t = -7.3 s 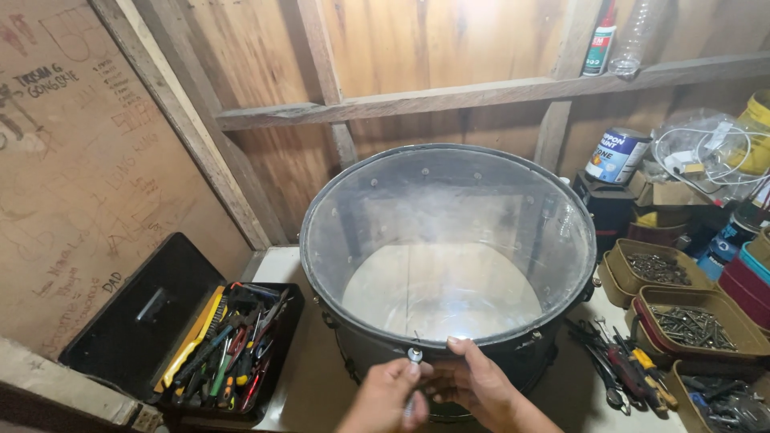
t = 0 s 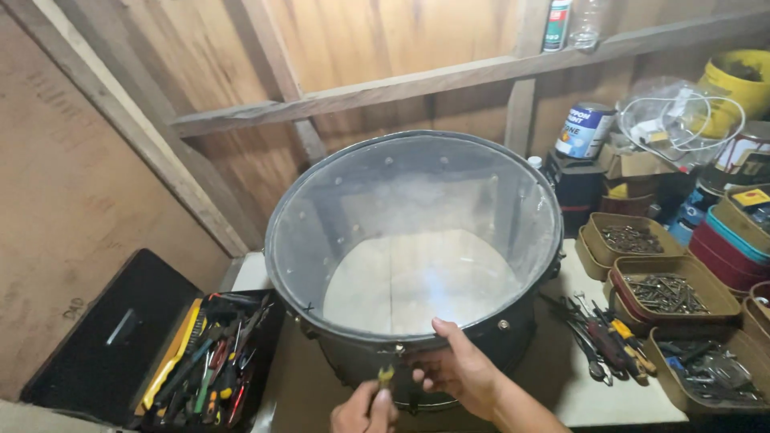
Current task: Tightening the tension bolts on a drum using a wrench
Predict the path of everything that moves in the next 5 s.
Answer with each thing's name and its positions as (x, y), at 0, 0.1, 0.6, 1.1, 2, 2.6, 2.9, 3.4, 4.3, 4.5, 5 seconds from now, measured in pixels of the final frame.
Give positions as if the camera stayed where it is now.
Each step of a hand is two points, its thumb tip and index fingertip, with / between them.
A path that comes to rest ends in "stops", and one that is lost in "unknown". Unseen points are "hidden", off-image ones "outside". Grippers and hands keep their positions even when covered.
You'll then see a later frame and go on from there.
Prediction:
silver combination wrench: (381, 409) (401, 397) (408, 396) (386, 388) (407, 400) (440, 386) (402, 396) (394, 396) (387, 402) (398, 398) (411, 394)
left hand: (384, 389)/(394, 396) (401, 372)/(415, 382) (410, 369)/(422, 374) (401, 365)/(412, 375) (404, 370)/(416, 379) (425, 358)/(431, 362) (411, 365)/(420, 375) (403, 364)/(417, 378) (392, 372)/(416, 378) (400, 368)/(414, 378) (410, 355)/(423, 369)

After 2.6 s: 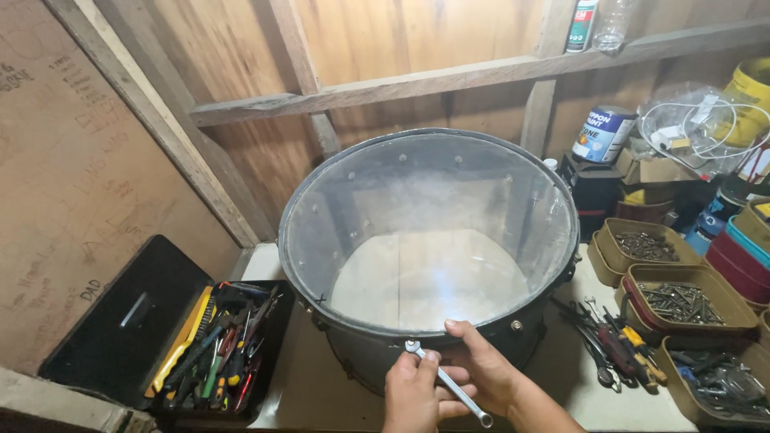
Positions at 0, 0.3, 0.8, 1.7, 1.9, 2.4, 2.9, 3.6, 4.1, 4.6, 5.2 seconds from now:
silver combination wrench: (449, 382) (411, 391) (403, 390) (396, 396) (406, 392) (420, 388) (398, 392) (387, 385) (409, 391) (400, 384) (416, 390)
left hand: (434, 354)/(441, 358) (421, 360)/(429, 371) (412, 359)/(426, 374) (402, 366)/(424, 373) (409, 362)/(423, 373) (420, 351)/(433, 365) (406, 362)/(419, 374) (407, 356)/(418, 372) (413, 361)/(424, 370) (422, 367)/(420, 377) (411, 356)/(432, 368)

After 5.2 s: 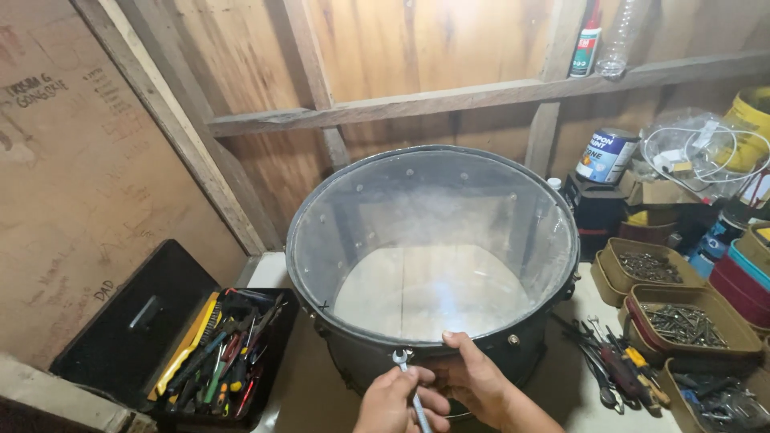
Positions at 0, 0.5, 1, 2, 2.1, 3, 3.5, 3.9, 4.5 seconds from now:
silver combination wrench: (416, 399) (434, 392) (436, 393) (420, 396) (433, 393) (414, 398) (391, 385) (398, 393) (416, 387)
left hand: (412, 365)/(433, 378) (426, 359)/(445, 365) (424, 359)/(445, 367) (416, 364)/(433, 378) (424, 361)/(438, 372) (415, 365)/(431, 380) (416, 378)/(423, 381) (406, 366)/(421, 380) (436, 371)/(428, 375)
right hand: (449, 336)/(417, 376) (442, 333)/(441, 371) (445, 331)/(437, 371) (447, 335)/(422, 375) (443, 334)/(440, 374) (448, 336)/(413, 373) stops

